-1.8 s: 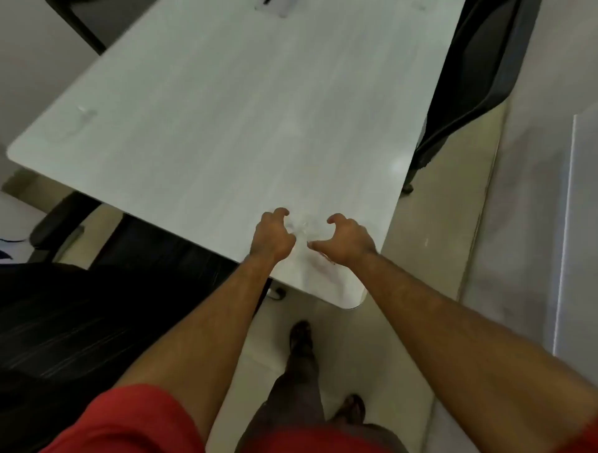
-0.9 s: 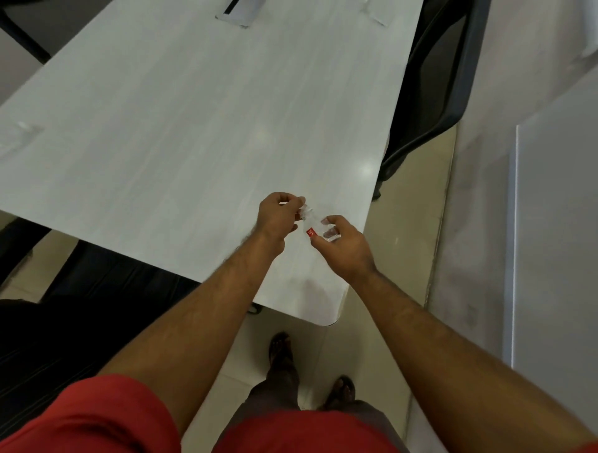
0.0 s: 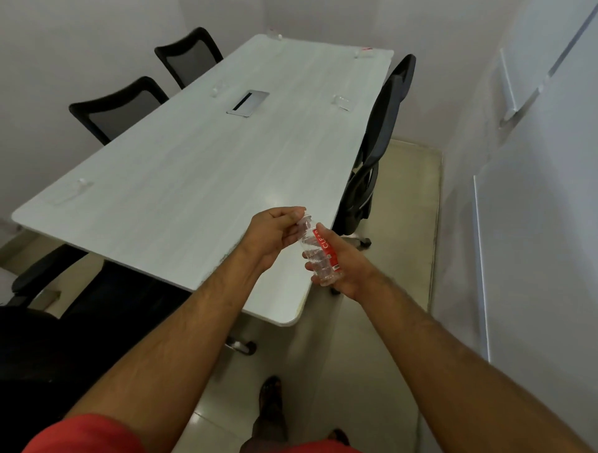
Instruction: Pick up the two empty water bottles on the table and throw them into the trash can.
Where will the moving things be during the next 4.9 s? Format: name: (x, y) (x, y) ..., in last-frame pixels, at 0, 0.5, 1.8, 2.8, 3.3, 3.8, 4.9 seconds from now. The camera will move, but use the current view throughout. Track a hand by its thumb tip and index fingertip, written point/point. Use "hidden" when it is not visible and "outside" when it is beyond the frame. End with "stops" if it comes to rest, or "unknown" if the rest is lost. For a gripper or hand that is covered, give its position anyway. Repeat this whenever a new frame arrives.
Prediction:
clear plastic bottle with red label: (320, 254) (309, 315) outside outside outside outside outside
clear plastic bottle with red label: (69, 191) (69, 191) (69, 191) (69, 191) (69, 191) (69, 191) outside
left hand: (300, 215)/(305, 212) (293, 264)/(301, 259) unknown
right hand: (316, 227)/(302, 243) (309, 282)/(284, 297) outside outside outside outside outside

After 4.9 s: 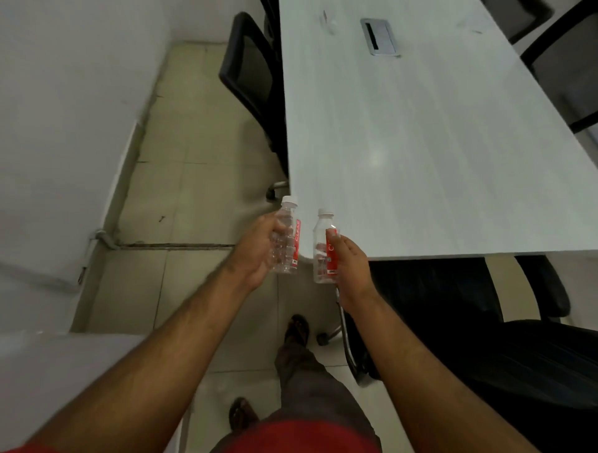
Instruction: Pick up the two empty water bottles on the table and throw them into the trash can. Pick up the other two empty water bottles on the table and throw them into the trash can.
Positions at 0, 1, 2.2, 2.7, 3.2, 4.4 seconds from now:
clear plastic bottle with red label: (325, 248) outside outside outside hidden hidden
clear plastic bottle with red label: (287, 237) outside outside outside hidden hidden
left hand: (283, 232)/(294, 224) outside outside outside outside (185, 332)/(179, 311)
right hand: (325, 238)/(316, 246) outside outside outside outside (259, 307)/(255, 312)

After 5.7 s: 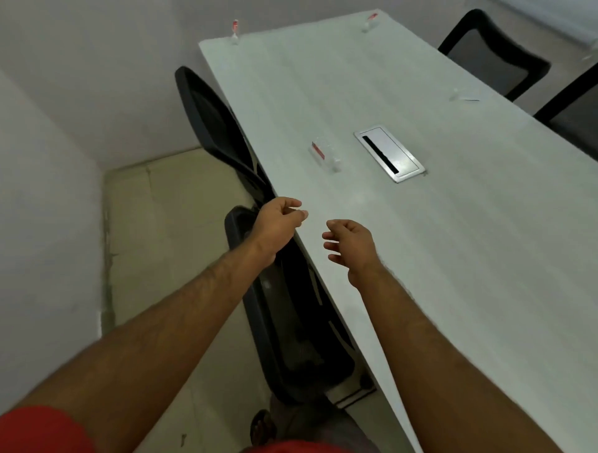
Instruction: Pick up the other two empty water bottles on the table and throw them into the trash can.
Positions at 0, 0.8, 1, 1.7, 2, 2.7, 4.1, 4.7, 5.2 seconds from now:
clear plastic bottle with red label: (325, 156) (328, 155) (326, 146) (242, 114) (197, 75) (154, 3) (235, 22) (204, 39) (191, 157)
clear plastic bottle with red label: (235, 31) (235, 31) (235, 31) (235, 31) (235, 31) (235, 31) (238, 31) (214, 36) (221, 134)
left hand: (305, 212)/(302, 205) (324, 152)/(334, 144) (325, 150)/(326, 143) (246, 66)/(259, 71) (207, 42)/(215, 43) outside (232, 25)/(239, 24) (203, 9)/(217, 29) (216, 102)/(230, 126)
right hand: (330, 222)/(327, 224) (329, 167)/(328, 171) (322, 161)/(326, 166) (238, 110)/(258, 109) (201, 65)/(212, 74) outside/(153, 7) (233, 11)/(239, 28) (197, 30)/(205, 39) (181, 135)/(200, 158)

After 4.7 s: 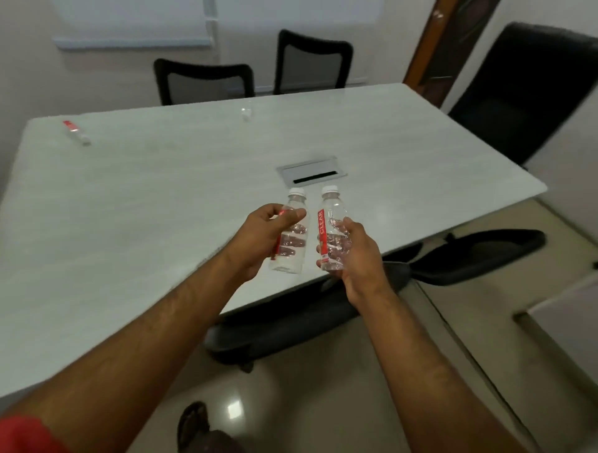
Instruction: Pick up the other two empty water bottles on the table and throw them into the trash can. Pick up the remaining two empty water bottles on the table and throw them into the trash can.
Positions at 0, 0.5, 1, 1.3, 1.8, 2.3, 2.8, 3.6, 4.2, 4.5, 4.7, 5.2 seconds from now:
clear plastic bottle with red label: (332, 231) (531, 225) outside outside outside outside outside outside outside outside outside hidden
clear plastic bottle with red label: (291, 233) (490, 210) (595, 188) outside outside outside outside outside outside outside outside hidden
left hand: (312, 210)/(307, 215) (501, 188)/(495, 192) outside outside outside outside outside outside outside outside outside outside
right hand: (352, 222)/(337, 226) (539, 214)/(526, 217) outside outside outside outside outside outside outside outside outside outside

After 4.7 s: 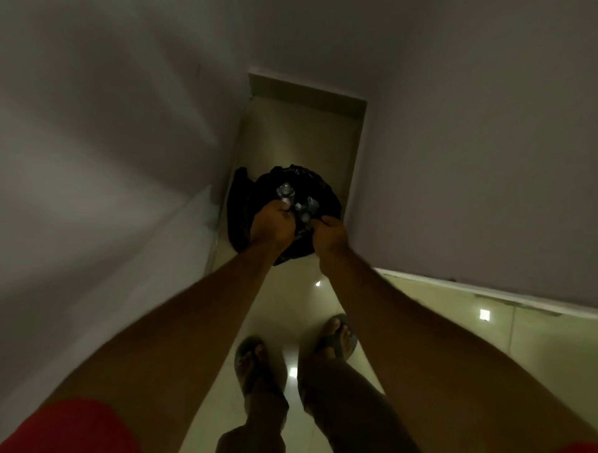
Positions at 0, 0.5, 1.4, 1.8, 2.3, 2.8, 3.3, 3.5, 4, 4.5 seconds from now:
left hand: (288, 214)/(287, 209) (346, 285)/(341, 251) unknown
right hand: (312, 221)/(308, 222) (427, 329)/(417, 312) unknown

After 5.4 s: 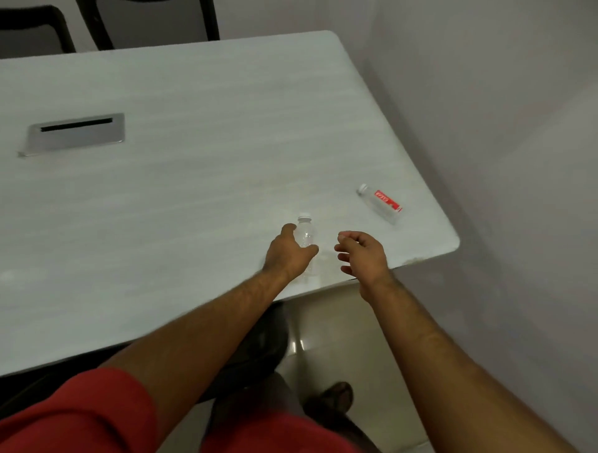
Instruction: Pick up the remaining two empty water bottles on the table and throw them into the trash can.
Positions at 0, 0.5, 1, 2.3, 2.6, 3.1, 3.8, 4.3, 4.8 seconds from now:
clear plastic bottle with white cap: (305, 239) (331, 216) hidden hidden (339, 212) (318, 227) outside outside hidden
clear plastic bottle with red label: (381, 203) (372, 199) (370, 204) (377, 202) (376, 196) (356, 211) outside outside hidden
left hand: (317, 245)/(296, 228) (355, 203)/(330, 195) (365, 178)/(354, 175) (370, 159)/(368, 161) (365, 197)/(342, 189) (348, 217)/(321, 212) outside unknown
right hand: (341, 236)/(339, 235) (374, 198)/(377, 195) (370, 195)/(379, 183) (383, 169)/(371, 186) (383, 170)/(374, 187) (368, 185)/(355, 207) outside unknown

